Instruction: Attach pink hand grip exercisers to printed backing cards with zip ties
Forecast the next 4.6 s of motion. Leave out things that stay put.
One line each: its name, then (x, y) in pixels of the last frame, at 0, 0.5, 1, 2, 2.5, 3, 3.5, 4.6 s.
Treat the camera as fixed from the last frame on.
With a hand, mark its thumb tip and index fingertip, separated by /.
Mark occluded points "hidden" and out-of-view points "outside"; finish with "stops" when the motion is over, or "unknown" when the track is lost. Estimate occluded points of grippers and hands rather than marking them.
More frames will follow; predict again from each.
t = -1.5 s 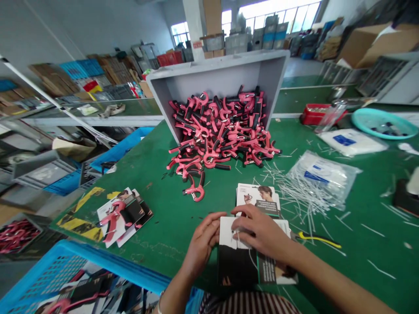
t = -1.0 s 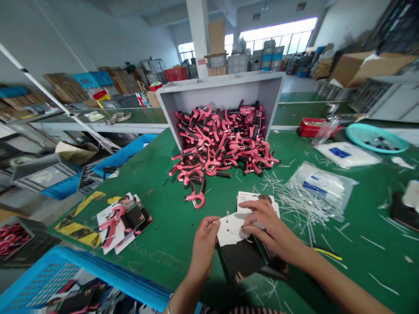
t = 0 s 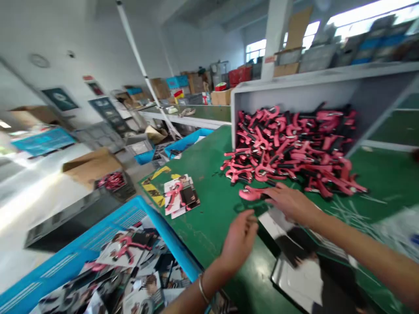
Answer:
printed backing card: (288, 234) (289, 202) (293, 200) (340, 270) (325, 261) (318, 256) stops
pink hand grip exerciser: (255, 194) (378, 239) outside (379, 249) (334, 256) (336, 256) (338, 253) (333, 250)
left hand: (258, 227)/(257, 213) (268, 197)/(267, 193) (272, 193)/(272, 194) (316, 231)/(326, 221) (306, 233)/(313, 232) (319, 238)/(314, 236) (318, 243)/(324, 243) (317, 245)/(320, 247)
right hand: (268, 199)/(263, 196) (387, 258)/(367, 256) outside (379, 259)/(346, 246) (344, 279)/(335, 268) (326, 262)/(325, 263) (328, 253)/(322, 254) (321, 250)/(317, 253)

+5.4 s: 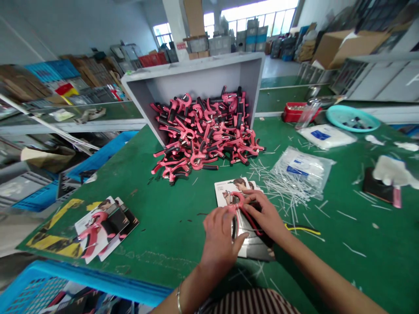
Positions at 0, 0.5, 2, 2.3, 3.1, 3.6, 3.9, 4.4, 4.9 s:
printed backing card: (239, 210) (239, 212) (236, 211) (236, 212) (240, 210) (231, 219) (231, 214) (233, 208) (236, 209)
pink hand grip exerciser: (239, 209) (237, 208) (239, 206) (239, 206) (238, 204) (230, 213) (231, 211) (237, 212) (239, 212)
yellow and black cutting pliers: (297, 231) (297, 231) (297, 231) (297, 231) (297, 231) (297, 225) (296, 221) (270, 237) (270, 233)
left hand: (245, 234)/(237, 218) (225, 228)/(229, 224) (237, 227)/(239, 227) (235, 227)/(239, 229) (225, 225)/(226, 220) (225, 220)/(225, 214) (226, 221)/(222, 211) (231, 220)/(227, 208) (235, 221)/(231, 209)
right hand: (246, 206)/(245, 207) (242, 227)/(240, 230) (241, 226)/(246, 230) (239, 227)/(240, 225) (248, 222)/(246, 226) unknown

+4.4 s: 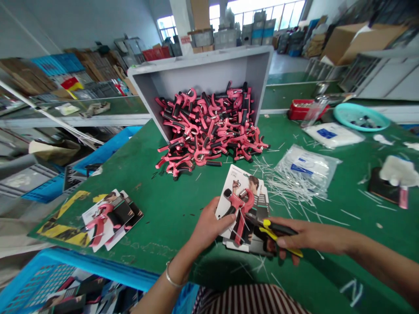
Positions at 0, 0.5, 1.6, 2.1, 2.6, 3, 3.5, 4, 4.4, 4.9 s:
printed backing card: (237, 203) (240, 205) (218, 186) (160, 199) (89, 216) stops
pink hand grip exerciser: (240, 208) (243, 207) (219, 186) (164, 197) (86, 214) stops
yellow and black cutting pliers: (274, 232) (273, 228) (244, 231) (298, 250) (297, 228) stops
printed backing card: (261, 206) (261, 206) (261, 206) (261, 206) (261, 206) (244, 203) (239, 212) (213, 219) (217, 217) (216, 210)
white zip tie: hidden hidden hidden hidden hidden hidden (325, 200) (240, 194) (238, 197) (231, 201)
left hand: (235, 215)/(231, 203) (238, 216)/(235, 205) (219, 199)/(214, 191) unknown
right hand: (282, 242)/(259, 222) (271, 235)/(271, 241) (243, 235)/(241, 232) (293, 261)/(289, 251) (324, 216)/(323, 217) (321, 218)/(322, 223) (328, 207)/(329, 209) (243, 190)/(244, 191) (235, 199)/(236, 198) (226, 202)/(224, 203)

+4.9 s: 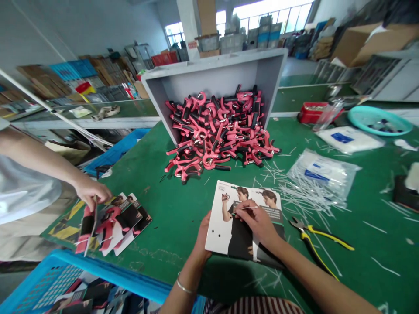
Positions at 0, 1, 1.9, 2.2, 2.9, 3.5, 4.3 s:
printed backing card: (230, 220) (243, 225) (241, 226) (240, 225) (250, 227) (256, 220) (256, 238)
white zip tie: (244, 208) (244, 212) (239, 218) (240, 222) hidden hidden hidden
white zip tie: hidden hidden hidden hidden hidden (307, 192) (277, 197)
left hand: (222, 214)/(225, 212) (231, 232)/(236, 234) (232, 235)/(238, 230) (226, 226)/(226, 220) (234, 212)/(234, 208) (232, 221)/(230, 215) (235, 215)/(236, 211)
right hand: (238, 210)/(237, 211) (242, 213)/(239, 214) (244, 217)/(234, 220) (239, 225)/(236, 225) (305, 209)/(303, 210) (310, 192)/(309, 195) (279, 196)/(278, 196)

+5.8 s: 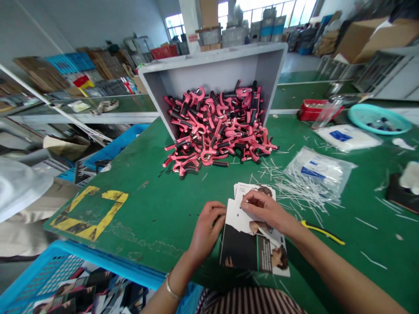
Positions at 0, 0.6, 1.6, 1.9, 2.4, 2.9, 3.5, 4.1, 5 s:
printed backing card: (247, 238) (249, 243) (252, 213) (251, 215) (251, 215) (251, 215) (251, 215) (251, 215) (248, 217)
pink hand grip exerciser: hidden hidden (249, 149) (267, 155) (252, 210) (251, 210) (249, 210) (248, 210) (245, 213)
white zip tie: (245, 203) (238, 220) (248, 231) (246, 231) hidden hidden hidden hidden hidden
left hand: (225, 218)/(232, 216) (235, 222)/(231, 212) (236, 230)/(233, 222) (221, 207)/(219, 197) (239, 210)/(243, 205) (252, 203)/(255, 205) (249, 203)/(251, 204) (248, 203)/(250, 206) (235, 239)/(235, 235)
right hand: (244, 205)/(245, 206) (239, 224)/(239, 215) (239, 154)/(242, 152) (278, 162)/(268, 171) (273, 215)/(275, 232) (252, 212)/(250, 215) (252, 211)/(250, 214) (252, 207)/(250, 210) (255, 237)/(254, 241)

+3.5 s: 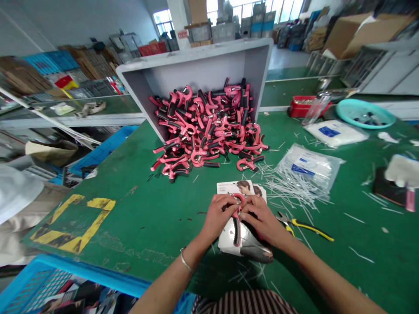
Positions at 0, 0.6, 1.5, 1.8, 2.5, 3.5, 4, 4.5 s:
printed backing card: (241, 217) (241, 217) (237, 219) (235, 220) (233, 212) (230, 214) stops
pink hand grip exerciser: (238, 212) (237, 213) (235, 215) (235, 213) (231, 207) stops
left hand: (238, 205)/(241, 206) (237, 206)/(239, 208) (224, 243)/(224, 239) (231, 246)/(232, 241) (214, 224)/(215, 223) (214, 233)/(220, 229) (224, 230)/(227, 231) (225, 232)/(228, 234)
right hand: (241, 213)/(239, 217) (241, 209)/(240, 212) (244, 240)/(244, 243) (246, 238)/(244, 241) (230, 229)/(231, 231) (231, 230)/(232, 231) (231, 229)/(237, 232) (230, 230)/(236, 232)

